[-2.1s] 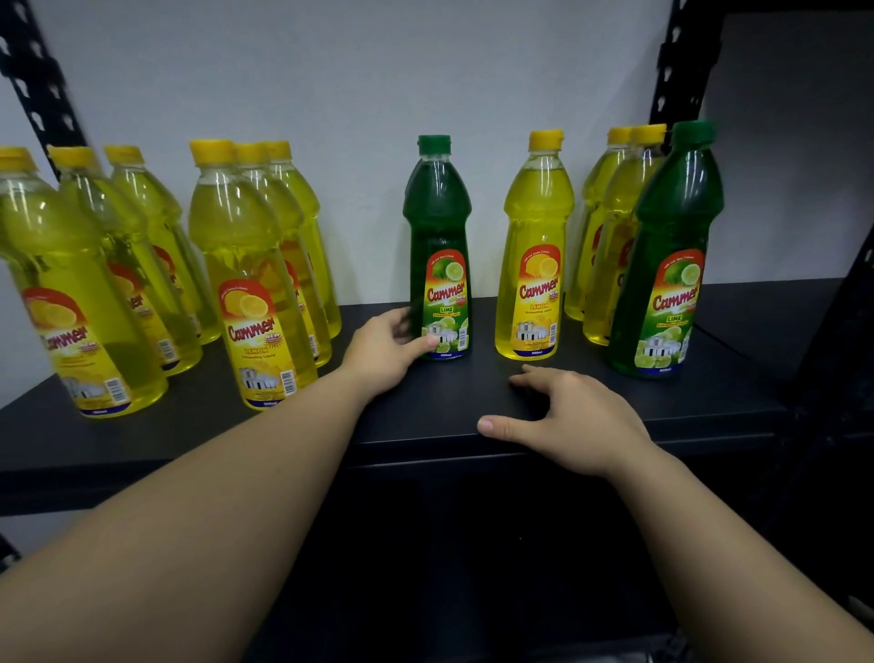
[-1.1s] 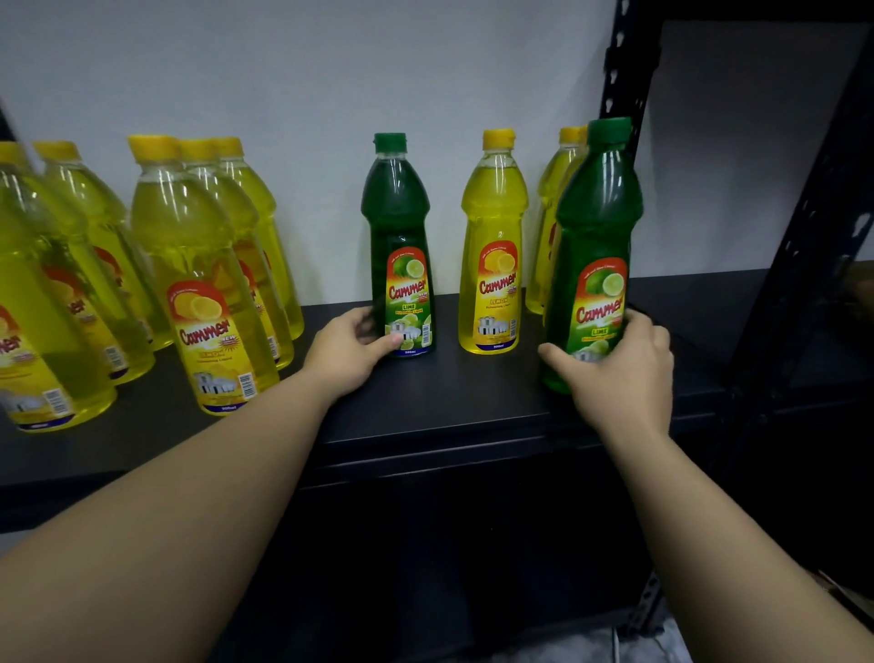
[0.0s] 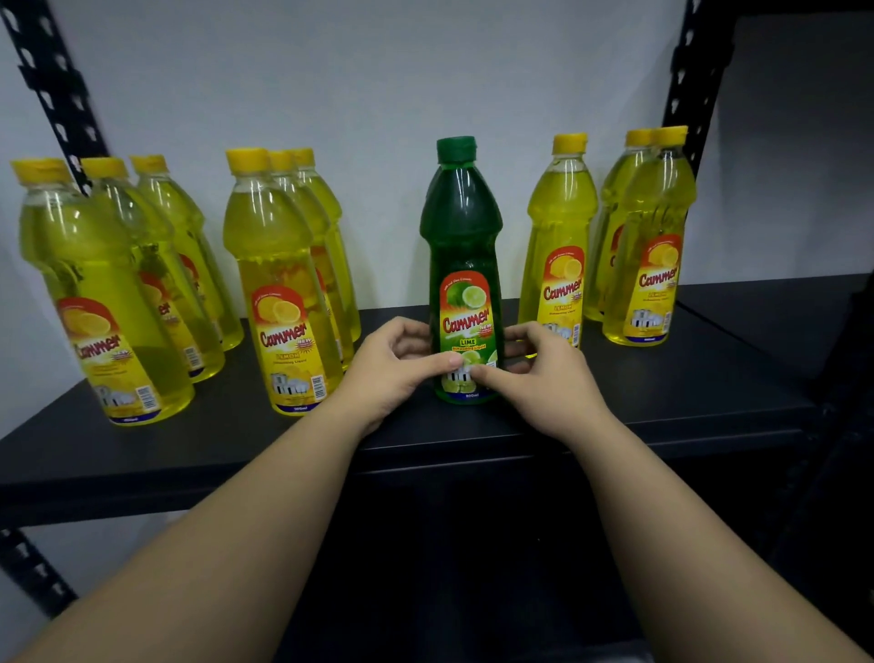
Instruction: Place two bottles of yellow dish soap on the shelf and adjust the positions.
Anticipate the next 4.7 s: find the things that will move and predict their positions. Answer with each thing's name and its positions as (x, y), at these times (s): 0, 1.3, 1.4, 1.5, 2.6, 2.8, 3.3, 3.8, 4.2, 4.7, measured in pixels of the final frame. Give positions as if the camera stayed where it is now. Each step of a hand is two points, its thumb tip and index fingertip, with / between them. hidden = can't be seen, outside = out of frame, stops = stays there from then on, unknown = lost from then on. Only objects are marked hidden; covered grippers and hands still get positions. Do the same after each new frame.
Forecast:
yellow dish soap bottle: (559, 245) (559, 245) (559, 245) (559, 245) (559, 245) (559, 245) (559, 245) (559, 245) (564, 246) (628, 252)
left hand: (460, 363)/(434, 335) (463, 363)/(437, 326) (464, 362)/(437, 327) (465, 362)/(437, 326) (461, 366)/(446, 331) (464, 365)/(444, 329) (471, 364)/(443, 327) (567, 377)/(548, 347) (568, 345)/(514, 303) (623, 350)/(578, 316)
right hand: (468, 367)/(500, 335) (479, 365)/(509, 329) (478, 365)/(509, 329) (478, 365)/(509, 330) (481, 367)/(504, 336) (482, 365)/(503, 336) (481, 369)/(505, 335) (632, 349)/(651, 344) (632, 322)/(682, 304) (615, 324)/(650, 285)

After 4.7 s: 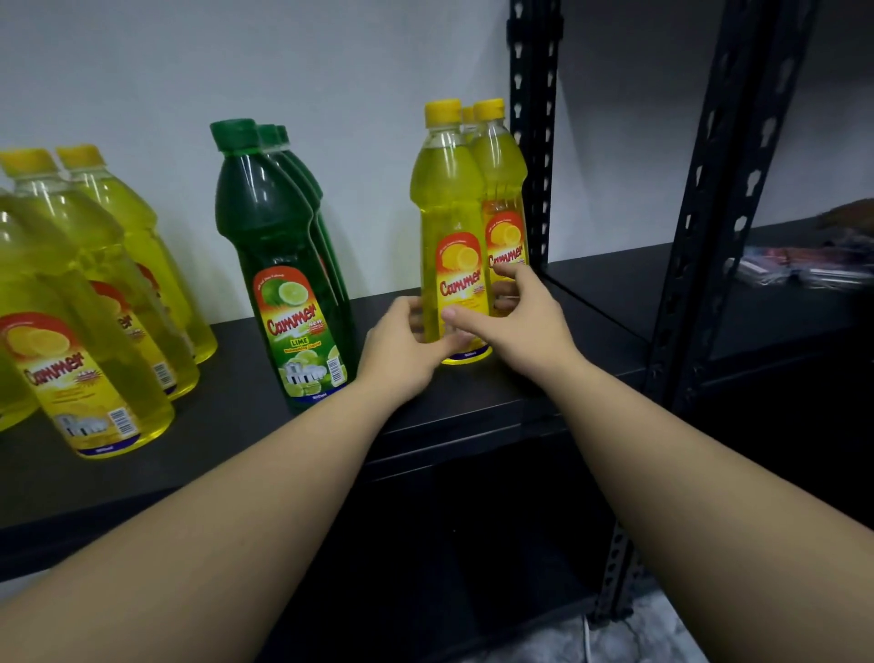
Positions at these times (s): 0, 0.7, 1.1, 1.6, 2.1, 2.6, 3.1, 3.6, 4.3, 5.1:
yellow dish soap bottle: (453, 234) (557, 228) stops
yellow dish soap bottle: (503, 208) (503, 208) (503, 208) (503, 208) (503, 208) (503, 208) (492, 215) (486, 218) stops
left hand: (470, 335)/(431, 305) (455, 336)/(438, 319) (465, 295)/(428, 274) (472, 294)/(455, 267) (461, 295)/(420, 267) (465, 295)/(419, 269) (506, 314)/(477, 272) (494, 313)/(456, 278) (481, 311)/(444, 282) (479, 310)/(445, 283)
right hand: (447, 310)/(491, 265) (536, 306)/(569, 270) (538, 308)/(575, 273) (538, 308)/(572, 274) (540, 308)/(573, 274) (534, 309)/(575, 274) (518, 328)/(590, 291) (517, 321)/(588, 296) (518, 322)/(585, 294) (525, 325)/(584, 289)

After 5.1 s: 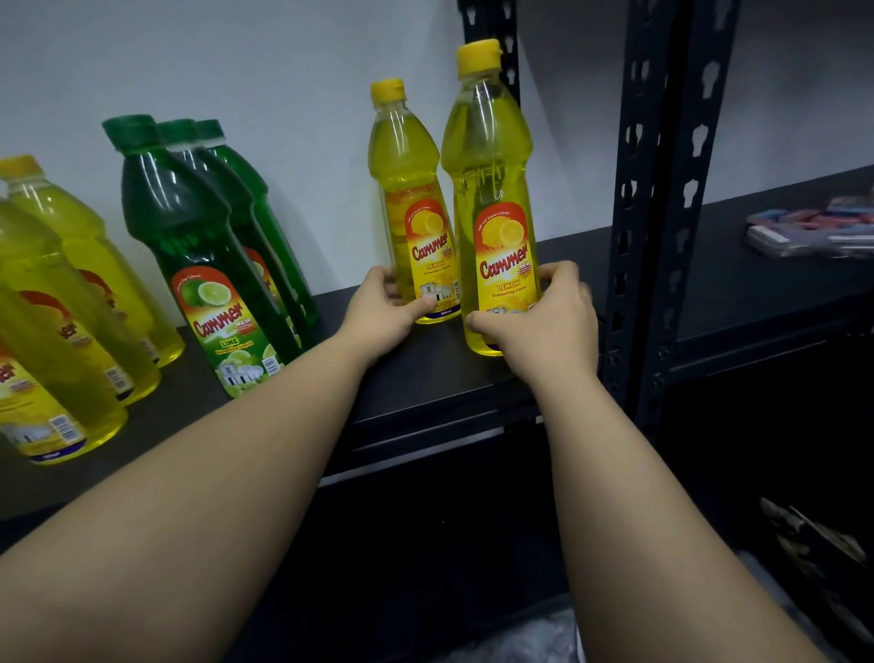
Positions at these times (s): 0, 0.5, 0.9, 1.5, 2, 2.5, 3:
yellow dish soap bottle: (493, 201) (493, 202) (454, 207) (421, 211) stops
yellow dish soap bottle: (412, 204) (410, 204) (374, 204) stops
left hand: (436, 299)/(404, 273) (430, 302)/(405, 271) (414, 285)/(404, 281) (433, 311)/(415, 286) stops
right hand: (469, 314)/(536, 272) (467, 313)/(534, 272) (451, 319)/(493, 280) (441, 311)/(461, 281) (441, 308)/(463, 279) stops

